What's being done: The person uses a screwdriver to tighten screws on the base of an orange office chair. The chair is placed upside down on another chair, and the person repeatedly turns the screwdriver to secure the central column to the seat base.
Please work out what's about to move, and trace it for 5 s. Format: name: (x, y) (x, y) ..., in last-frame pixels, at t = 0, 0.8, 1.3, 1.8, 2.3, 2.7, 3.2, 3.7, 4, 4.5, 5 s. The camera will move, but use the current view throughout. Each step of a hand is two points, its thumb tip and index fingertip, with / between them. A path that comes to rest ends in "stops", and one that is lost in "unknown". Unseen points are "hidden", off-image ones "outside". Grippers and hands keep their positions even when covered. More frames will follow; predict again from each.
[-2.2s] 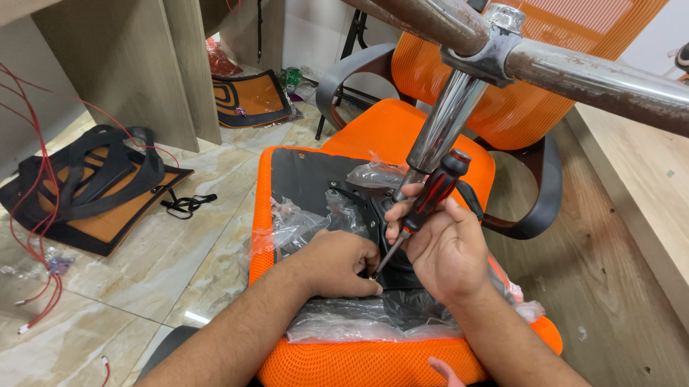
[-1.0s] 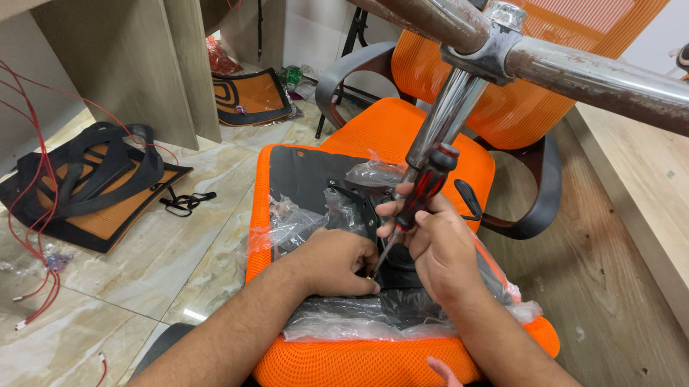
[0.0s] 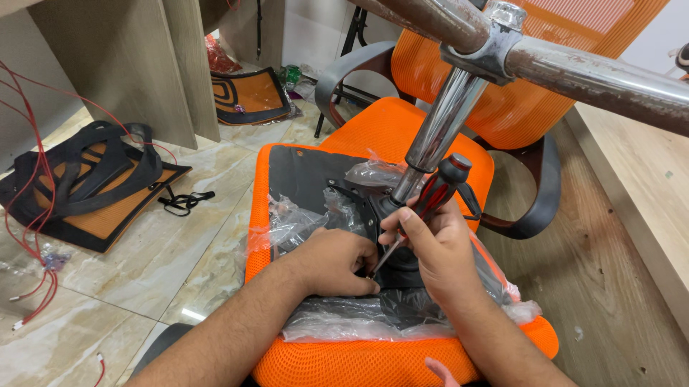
red and black screwdriver: (424, 209) (434, 218) (427, 211) (423, 209) (420, 208) (418, 208) (422, 211) (434, 222) (423, 218) (420, 217) (435, 221)
right hand: (408, 213)/(412, 203) (416, 226)/(422, 189) (413, 223)/(417, 189) (401, 220)/(416, 188) (406, 225)/(411, 191) (392, 223)/(402, 203) (405, 224)/(405, 200) (409, 224)/(418, 204) (410, 234)/(410, 202) (401, 228)/(410, 208) (419, 231)/(429, 204)

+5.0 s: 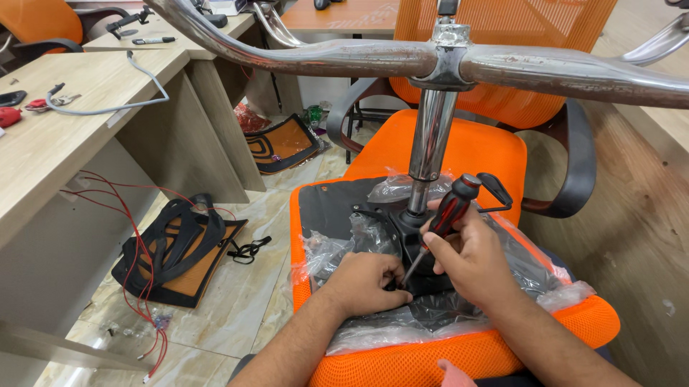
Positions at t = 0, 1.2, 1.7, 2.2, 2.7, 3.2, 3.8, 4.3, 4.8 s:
right hand: (429, 237)/(434, 209) (427, 246)/(431, 214) (426, 245)/(438, 215) (436, 249)/(441, 212) (434, 246)/(437, 213) (420, 235)/(427, 199) (410, 238)/(421, 213) (416, 236)/(434, 220) (416, 233)/(426, 229)

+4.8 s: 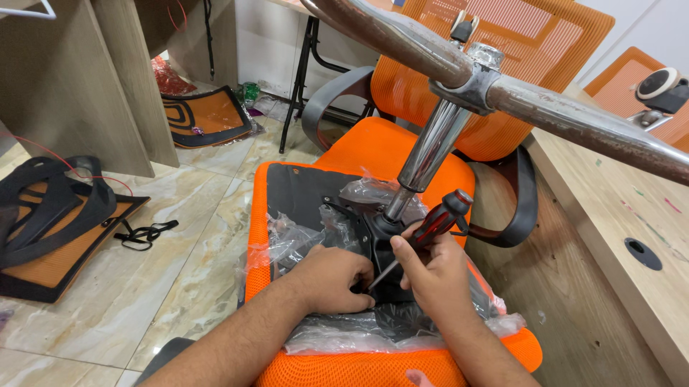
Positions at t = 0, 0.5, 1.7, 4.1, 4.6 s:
orange office chair with chrome base and plastic wrap: (389, 223) (389, 223) (389, 223) (376, 212) (380, 214)
left hand: (367, 309)/(362, 290) (368, 310)/(362, 290) (367, 311)/(360, 292) (122, 301)/(128, 288) (310, 288)/(319, 264)
right hand: (395, 240)/(403, 237) (406, 247)/(404, 225) (406, 248)/(405, 241) (424, 219)/(399, 240) (429, 218)/(407, 238)

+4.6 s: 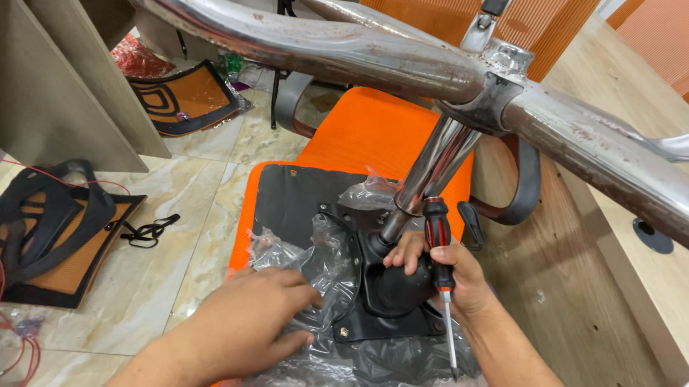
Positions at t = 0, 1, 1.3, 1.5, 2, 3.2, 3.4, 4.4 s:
red and black screwdriver: (442, 269) (452, 275) (451, 277) (445, 266) (424, 279) (432, 282) (432, 284) (422, 275)
orange office chair with chrome base and plastic wrap: (384, 244) (395, 251) (396, 255) (404, 258) stops
left hand: (310, 344)/(318, 309) (358, 354)/(352, 339) (364, 352)/(355, 338) (368, 355)/(359, 338) (371, 353)/(360, 331) (364, 348)/(364, 330) (366, 348)/(360, 334) (369, 352)/(361, 332)
right hand: (442, 253)/(416, 271) (448, 258)/(422, 274) (449, 255)/(423, 272) (439, 253)/(429, 261) (405, 278)/(423, 255) (427, 273)/(433, 241) (426, 275)/(432, 242) (427, 283)/(432, 237)

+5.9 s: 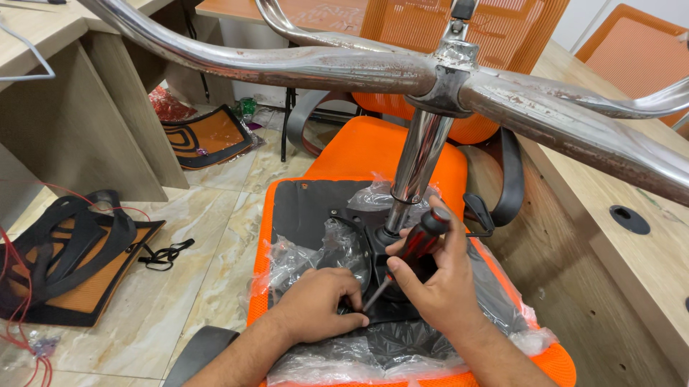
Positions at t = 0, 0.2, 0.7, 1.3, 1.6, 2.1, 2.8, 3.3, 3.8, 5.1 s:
left hand: (364, 326)/(351, 314) (361, 326)/(356, 312) (362, 326)/(359, 312) (363, 325)/(354, 312) (361, 326)/(356, 313) (363, 326)/(357, 310) (361, 327)/(357, 310) (361, 330)/(354, 311) (364, 331)/(354, 312) (378, 335)/(362, 320)
right hand: (395, 262)/(434, 202) (391, 263)/(436, 200) (390, 262)/(413, 226) (398, 251)/(412, 218) (411, 248)/(419, 232) (403, 252)/(438, 206) (411, 248)/(438, 203) (400, 253)/(432, 196) (400, 252)/(430, 197) (403, 253)/(420, 195)

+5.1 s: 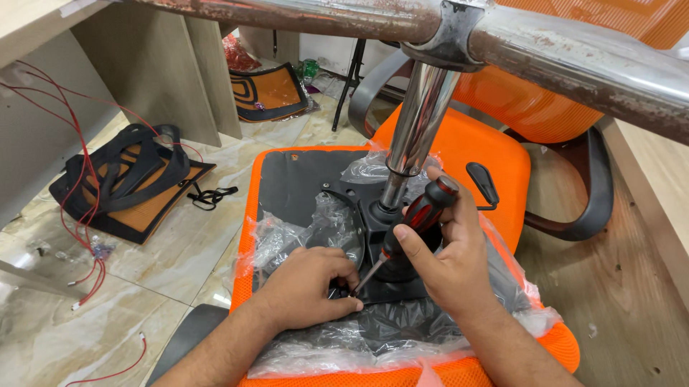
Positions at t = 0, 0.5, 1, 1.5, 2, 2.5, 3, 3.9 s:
red and black screwdriver: (409, 228) (411, 229) (410, 228) (412, 227) (416, 229) (418, 230) (419, 229) (424, 238)
right hand: (399, 232)/(434, 173) (420, 227)/(441, 173) (413, 225)/(431, 177) (404, 228)/(450, 173) (410, 233)/(454, 172) (429, 221)/(451, 174) (432, 224)/(451, 179) (444, 229)/(455, 173)

